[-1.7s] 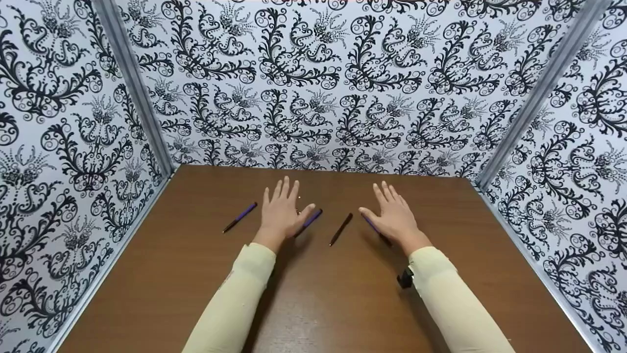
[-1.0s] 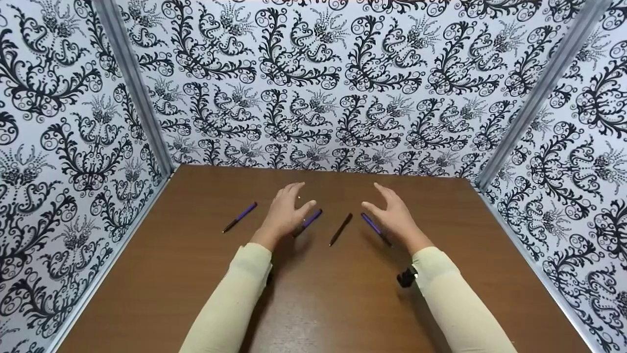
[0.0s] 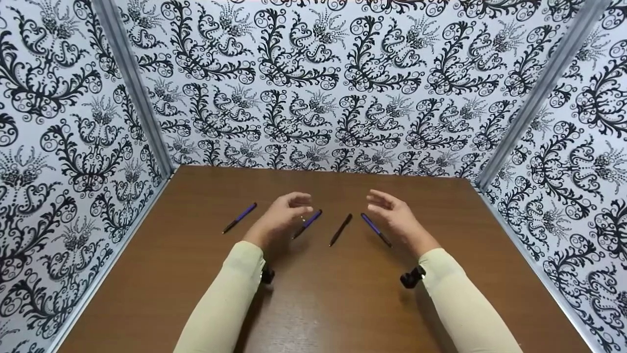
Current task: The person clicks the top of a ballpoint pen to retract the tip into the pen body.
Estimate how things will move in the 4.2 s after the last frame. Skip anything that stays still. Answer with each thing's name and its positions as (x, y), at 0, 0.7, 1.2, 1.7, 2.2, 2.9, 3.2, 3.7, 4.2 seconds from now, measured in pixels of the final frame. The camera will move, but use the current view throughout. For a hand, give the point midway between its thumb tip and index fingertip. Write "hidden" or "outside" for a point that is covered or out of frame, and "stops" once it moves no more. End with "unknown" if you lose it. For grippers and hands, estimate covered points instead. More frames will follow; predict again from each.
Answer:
left hand: (313, 206) (313, 210) (311, 211) (305, 210) (302, 210) (292, 210) (285, 210) (275, 209) (266, 209)
right hand: (372, 202) (372, 202) (371, 203) (365, 203) (359, 205) (345, 205) (340, 206) (328, 206) (320, 206)

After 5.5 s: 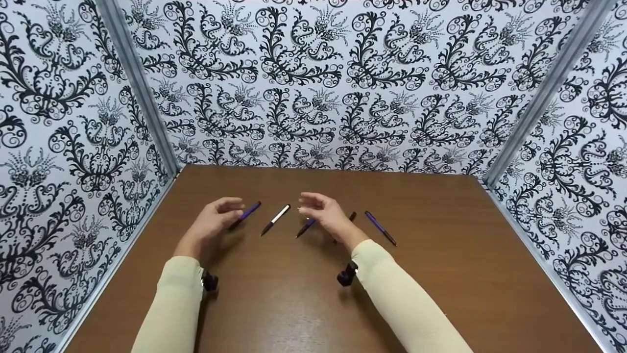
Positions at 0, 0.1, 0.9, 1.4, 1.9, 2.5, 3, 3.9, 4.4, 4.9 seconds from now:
blue ballpoint pen: (245, 216) (245, 216) (245, 216) (245, 216) (245, 216) (245, 216) (243, 216) (244, 214) (247, 211) (256, 204)
left hand: (244, 210) (243, 209) (240, 212) (241, 214) (239, 215) (241, 221) (242, 223) (240, 221) (242, 219) (252, 213)
right hand: (301, 205) (300, 206) (293, 206) (294, 207) (294, 208) (294, 205) (289, 206) (276, 206) (273, 205) (276, 200)

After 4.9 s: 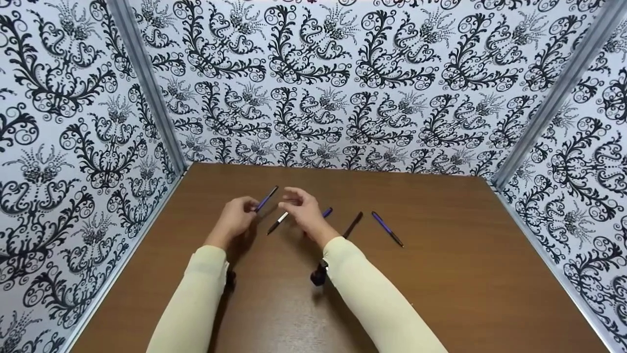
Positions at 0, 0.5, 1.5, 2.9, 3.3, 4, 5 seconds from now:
blue ballpoint pen: (263, 203) (271, 198) (285, 198) (289, 199) stops
left hand: (258, 211) (266, 208) (281, 209) (288, 209) stops
right hand: (283, 199) (287, 194) (293, 185) (297, 184) stops

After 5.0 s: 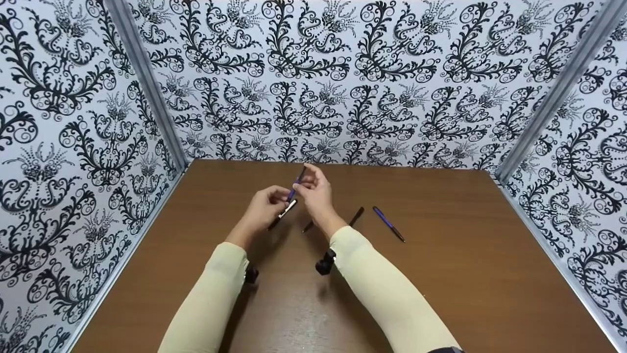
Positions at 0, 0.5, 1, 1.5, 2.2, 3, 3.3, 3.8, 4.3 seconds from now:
blue ballpoint pen: (292, 193) (290, 194) (290, 193) (284, 192) (272, 194) (259, 200) (256, 204) (253, 208) (252, 210)
left hand: (291, 203) (292, 203) (290, 203) (283, 202) (270, 203) (256, 207) (253, 212) (251, 215) (250, 218)
right hand: (300, 178) (301, 177) (302, 176) (302, 179) (304, 188) (307, 192) stops

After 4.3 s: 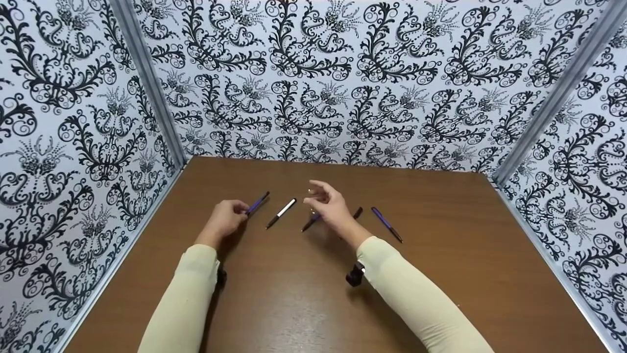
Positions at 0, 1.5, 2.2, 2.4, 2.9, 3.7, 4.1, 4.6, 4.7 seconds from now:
left hand: (249, 216) (250, 217) (257, 210) (260, 210) (267, 211) (275, 212) (278, 215) (282, 221) (281, 221)

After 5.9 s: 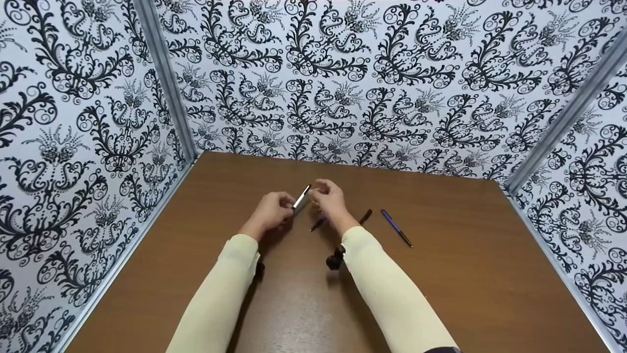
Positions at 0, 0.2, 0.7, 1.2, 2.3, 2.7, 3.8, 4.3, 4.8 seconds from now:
white and black ballpoint pen: (298, 203) (300, 201) (304, 199) (305, 197) (308, 193) stops
left hand: (295, 211) (298, 210) (301, 207) (303, 205) (306, 202) (309, 202) stops
right hand: (314, 189) (314, 188) (315, 185) (313, 182) (316, 179) stops

